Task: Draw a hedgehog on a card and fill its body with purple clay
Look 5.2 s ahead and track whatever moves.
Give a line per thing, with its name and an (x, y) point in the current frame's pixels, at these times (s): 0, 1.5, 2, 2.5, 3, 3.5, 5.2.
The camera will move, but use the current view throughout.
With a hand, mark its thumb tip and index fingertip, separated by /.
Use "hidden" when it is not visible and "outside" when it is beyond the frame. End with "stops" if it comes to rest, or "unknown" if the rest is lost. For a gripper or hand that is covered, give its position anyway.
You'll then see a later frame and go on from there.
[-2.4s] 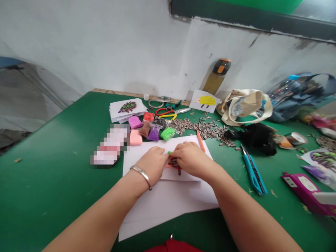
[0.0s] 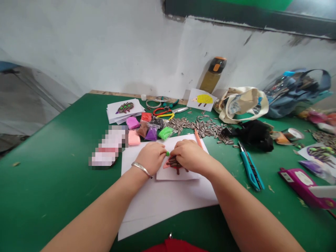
hedgehog card with clay and sunflower seeds: (176, 164) (178, 163) (180, 160) (180, 155) (179, 150) (177, 146) (139, 108)
left hand: (164, 153)/(164, 160) (162, 150)/(164, 155) (162, 146)/(164, 142) (164, 142)/(164, 142) (166, 142)/(162, 146) (162, 139)/(162, 142) (126, 113)/(126, 111)
right hand: (178, 156)/(171, 159) (194, 152)/(190, 154) (194, 149)/(192, 152) (193, 144)/(193, 146) (197, 139)/(193, 137) (193, 143)/(195, 149) (198, 134)/(189, 143)

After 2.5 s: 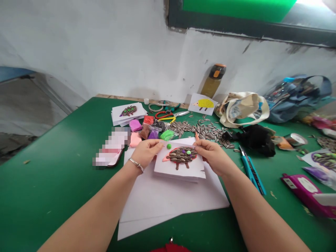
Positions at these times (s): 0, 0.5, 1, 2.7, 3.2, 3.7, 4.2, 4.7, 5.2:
hedgehog card with clay and sunflower seeds: (180, 157) (180, 152) (178, 148) (142, 112) (127, 108) stops
left hand: (165, 144)/(165, 144) (166, 144)/(163, 148) (163, 142)/(163, 144) (130, 116)/(129, 113) (115, 103)/(117, 106) unknown
right hand: (193, 147)/(193, 149) (197, 142)/(193, 140) (193, 146)/(195, 151) (198, 137)/(189, 146) (198, 136)/(188, 146) (201, 138)/(195, 144) (188, 162)/(186, 168) (190, 156)/(185, 152) (188, 158)/(178, 152)

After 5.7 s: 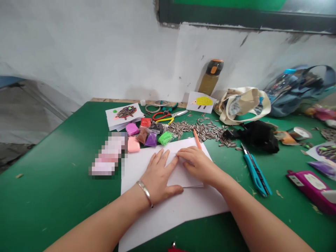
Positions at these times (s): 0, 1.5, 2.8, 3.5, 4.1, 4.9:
bag of purple clay: (151, 139) (152, 139) (172, 156) (169, 157) (167, 159) (167, 161)
left hand: (179, 189)/(178, 157) (155, 148)/(153, 139) (174, 161)/(176, 154) (172, 158)/(171, 154) (175, 163)/(173, 158) (174, 163)/(171, 165)
right hand: (188, 162)/(175, 157) (185, 163)/(176, 163) (183, 156)/(182, 154) (182, 158)/(185, 163) (178, 165)/(178, 169) (185, 162)/(180, 157)

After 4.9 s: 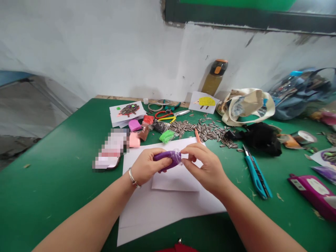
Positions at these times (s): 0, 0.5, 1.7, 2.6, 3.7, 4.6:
bag of purple clay: (168, 158) (167, 159) (156, 149) (151, 145) stops
orange marker: (198, 137) (198, 137) (202, 132) (173, 161) (193, 146) (196, 146)
blank white card: (176, 173) (176, 173) (176, 173) (176, 173) (176, 173) (182, 165)
left hand: (175, 160)/(172, 163) (175, 159)/(173, 158) (163, 149)/(163, 139) (176, 156)/(187, 167) (187, 184)/(184, 161) (170, 182)/(174, 166)
right hand: (186, 160)/(180, 154) (185, 161)/(178, 154) (205, 141)/(204, 142) (171, 175)/(167, 151) (193, 141)/(192, 148) (192, 142)/(186, 145)

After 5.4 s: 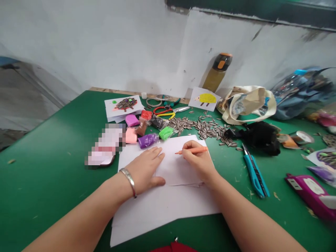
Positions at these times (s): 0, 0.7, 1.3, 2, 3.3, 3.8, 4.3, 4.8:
orange marker: (192, 150) (192, 158) (193, 159) (190, 161) (188, 160) (191, 157) (196, 155) (202, 152)
right hand: (183, 151)/(184, 152) (182, 156)/(183, 159) (187, 156)/(187, 161) (184, 159)/(184, 164) (184, 158)/(181, 162) (186, 155)/(185, 160) (191, 152)/(189, 157) (197, 150)/(196, 155)

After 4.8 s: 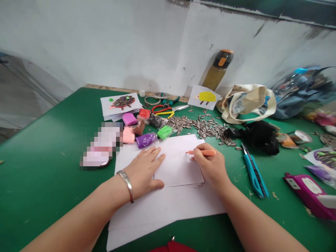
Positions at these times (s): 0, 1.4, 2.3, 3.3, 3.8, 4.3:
orange marker: (201, 153) (192, 160) (188, 162) (183, 169) (187, 167) (187, 166)
right hand: (196, 150)/(195, 155) (186, 157)/(185, 164) (181, 160)/(179, 162) (175, 167)/(174, 172) (181, 165)/(179, 170) (182, 163)/(181, 167)

